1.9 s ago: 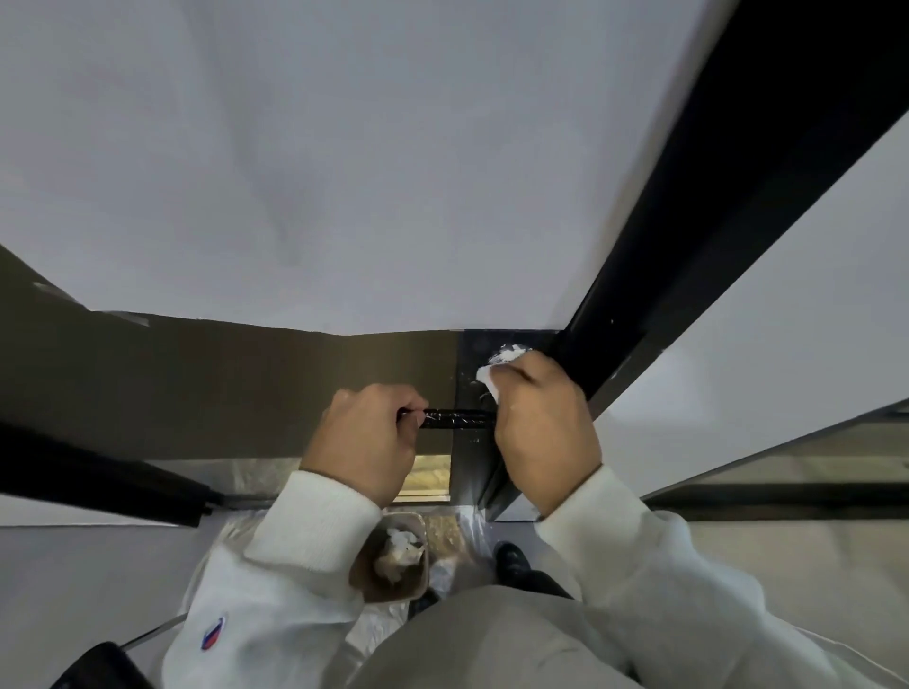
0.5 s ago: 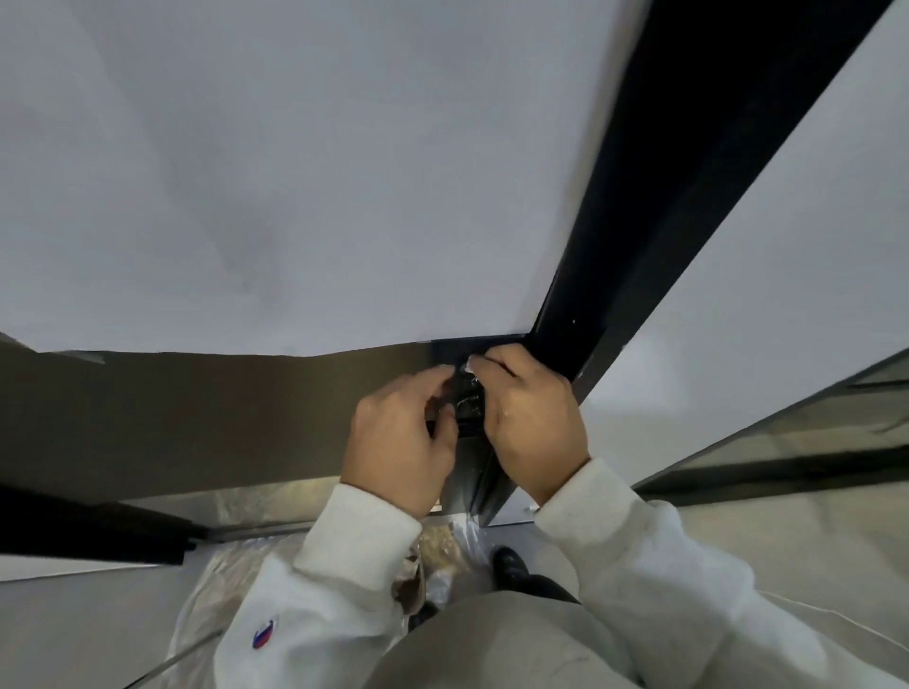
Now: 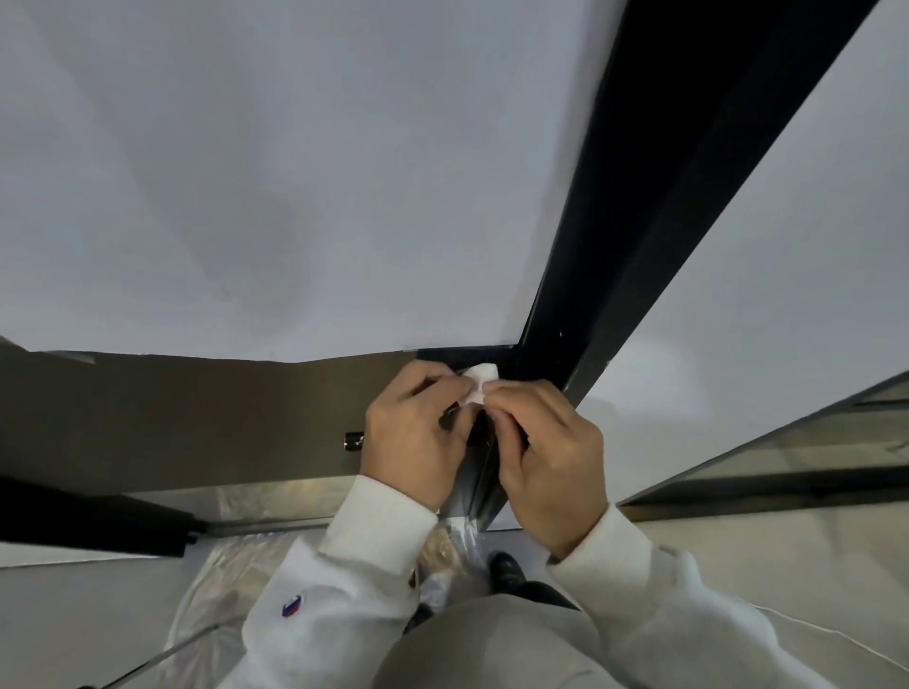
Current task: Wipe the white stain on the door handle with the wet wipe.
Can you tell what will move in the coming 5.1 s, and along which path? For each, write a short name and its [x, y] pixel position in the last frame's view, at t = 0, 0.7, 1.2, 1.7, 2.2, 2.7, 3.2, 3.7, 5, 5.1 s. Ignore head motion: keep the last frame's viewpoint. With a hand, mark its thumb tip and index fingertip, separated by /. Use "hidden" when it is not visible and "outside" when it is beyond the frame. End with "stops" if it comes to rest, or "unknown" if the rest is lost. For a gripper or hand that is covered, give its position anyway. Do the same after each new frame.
white wet wipe: [480, 381] [426, 399] [443, 383] [426, 407] [391, 380] [470, 391] [475, 365] [477, 367] [481, 388] [482, 391]
left hand: [466, 402]/[469, 387] [408, 392]/[410, 385] [418, 404]/[412, 410] [408, 394]/[413, 399] [288, 373]/[294, 377] [437, 392]/[430, 404] [448, 414]/[472, 379] [459, 418]/[462, 396] [476, 431]/[472, 413] [475, 434]/[470, 420]
right hand: [502, 402]/[490, 391] [473, 386]/[459, 381] [425, 388]/[439, 392] [457, 397]/[434, 394] [509, 390]/[493, 406] [497, 403]/[497, 381] [467, 408]/[473, 379] [459, 414]/[466, 361] [478, 428]/[504, 362] [482, 423]/[501, 365]

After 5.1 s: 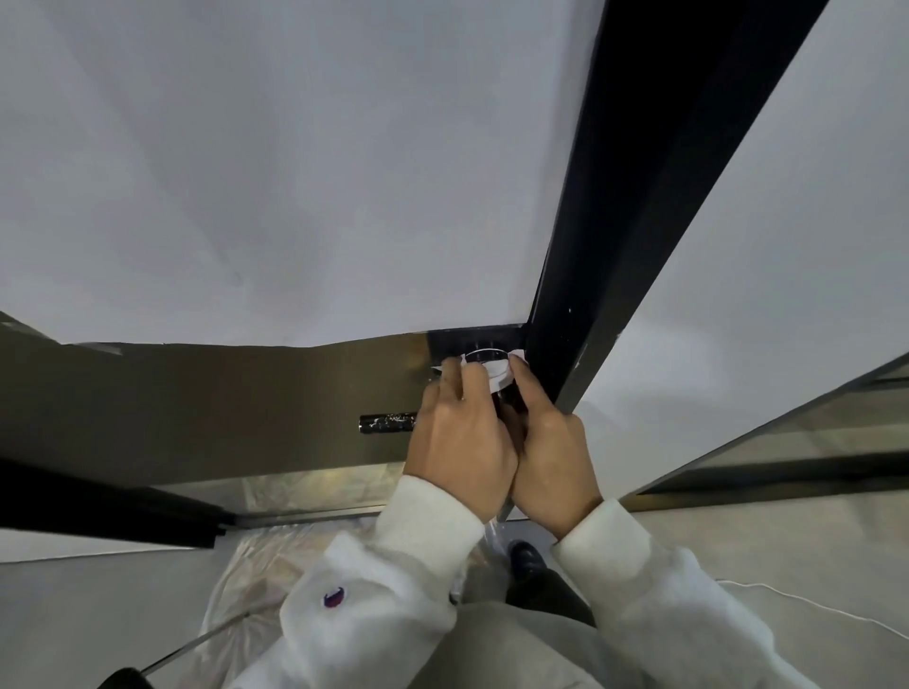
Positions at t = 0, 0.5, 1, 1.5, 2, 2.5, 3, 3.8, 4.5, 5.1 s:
white wet wipe: [494, 372] [494, 384] [492, 387] [463, 379] [459, 378] [461, 380] [509, 372] [448, 412] [485, 444] [452, 406]
left hand: [488, 414]/[483, 401] [486, 417]/[485, 399] [471, 402]/[475, 400] [460, 410]/[467, 410] [456, 416]/[470, 407] [453, 427]/[464, 417] [452, 434]/[472, 393] [449, 443]/[453, 428] [469, 442]/[472, 455] [446, 438]/[443, 421]
right hand: [496, 405]/[513, 347] [503, 423]/[485, 372] [496, 394]/[482, 404] [487, 375]/[455, 384] [472, 378]/[482, 389] [486, 365]/[493, 406] [476, 377]/[468, 391] [476, 436]/[470, 420] [504, 435]/[507, 439] [519, 399]/[487, 408]

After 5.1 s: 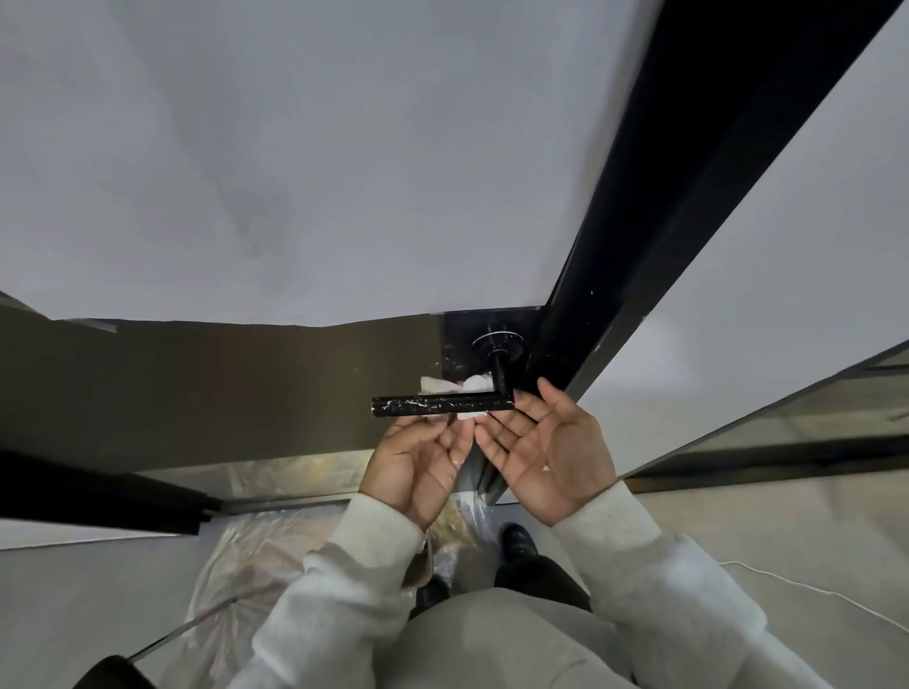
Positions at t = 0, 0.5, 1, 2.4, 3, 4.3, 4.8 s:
white wet wipe: [463, 389] [472, 369] [490, 396] [508, 332] [518, 343] [480, 376] [483, 398]
left hand: [457, 420]/[454, 404] [455, 445]/[469, 363] [464, 474]/[475, 420] [418, 402]/[417, 391] [463, 398]/[460, 399] [464, 399]/[469, 378] [467, 397]/[469, 378]
right hand: [531, 382]/[498, 391] [512, 381]/[515, 356] [501, 423]/[493, 411] [515, 355]/[506, 345] [519, 366]/[518, 341] [471, 395]/[477, 376] [504, 409]/[501, 387]

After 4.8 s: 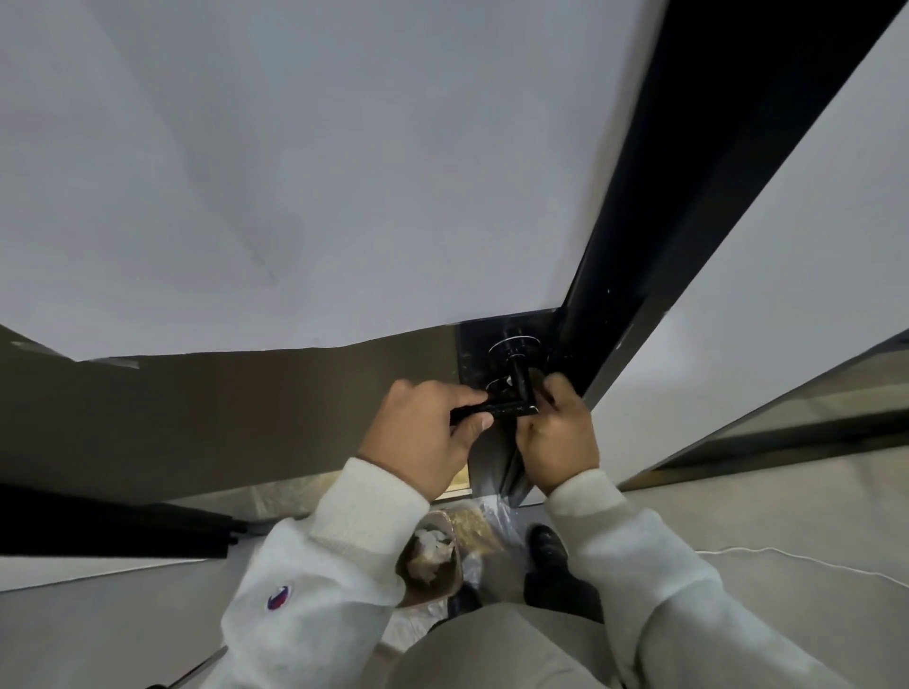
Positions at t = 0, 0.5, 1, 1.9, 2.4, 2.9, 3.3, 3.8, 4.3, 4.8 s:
white wet wipe: [503, 404] [507, 425] [511, 443] [499, 426] [527, 367] [516, 365] [521, 359] [508, 360] [501, 363] [502, 374]
left hand: [489, 406]/[488, 386] [488, 407]/[490, 384] [489, 410]/[493, 390] [489, 408]/[491, 388] [488, 408]/[493, 393] [487, 405]/[493, 399] [486, 406]/[491, 396] [526, 400]/[523, 333] [484, 357]/[464, 383] [491, 355]/[484, 383]
right hand: [525, 414]/[519, 392] [520, 415]/[515, 391] [522, 436]/[514, 413] [522, 417]/[515, 410] [543, 378]/[537, 362] [527, 388]/[517, 385] [548, 370]/[533, 356] [522, 355]/[509, 357] [524, 389]/[517, 390] [510, 370]/[498, 348]

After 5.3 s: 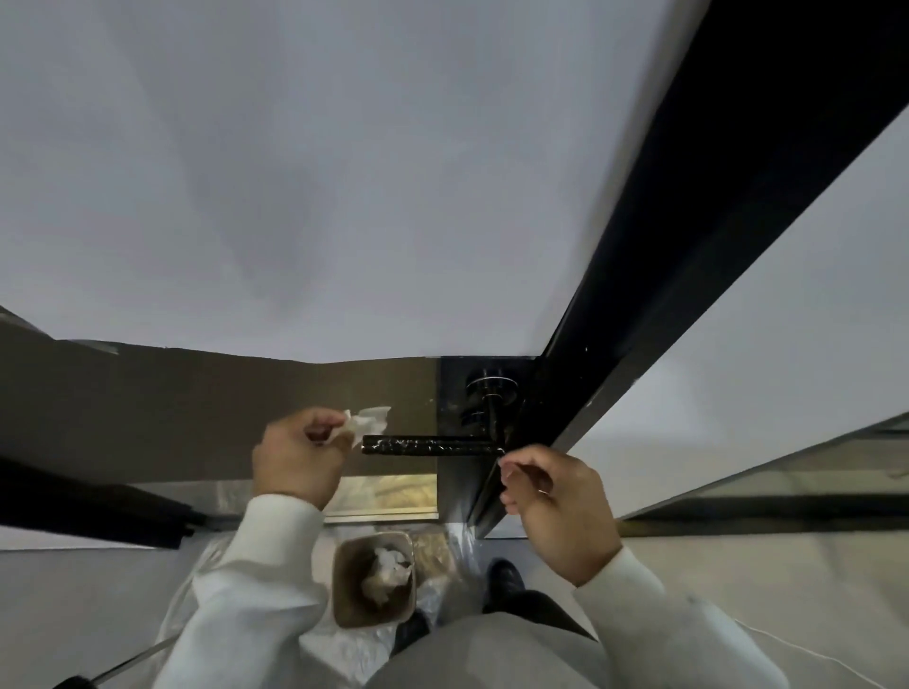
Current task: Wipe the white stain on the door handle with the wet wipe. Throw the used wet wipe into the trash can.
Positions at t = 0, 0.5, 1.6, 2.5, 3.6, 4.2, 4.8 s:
white wet wipe: [364, 422] [484, 456] [437, 430] [402, 422] [421, 466] [358, 489] [374, 583]
left hand: [357, 439]/[351, 428] [465, 454]/[463, 448] [451, 480]/[456, 466] [401, 467]/[412, 435] [400, 463]/[397, 469] [347, 484]/[342, 484] [373, 598]/[371, 589]
right hand: [509, 465]/[498, 466] [512, 448]/[511, 438] [444, 461]/[437, 441] [431, 454]/[416, 435] [458, 486]/[453, 466] [389, 514]/[384, 498] [380, 576]/[371, 568]

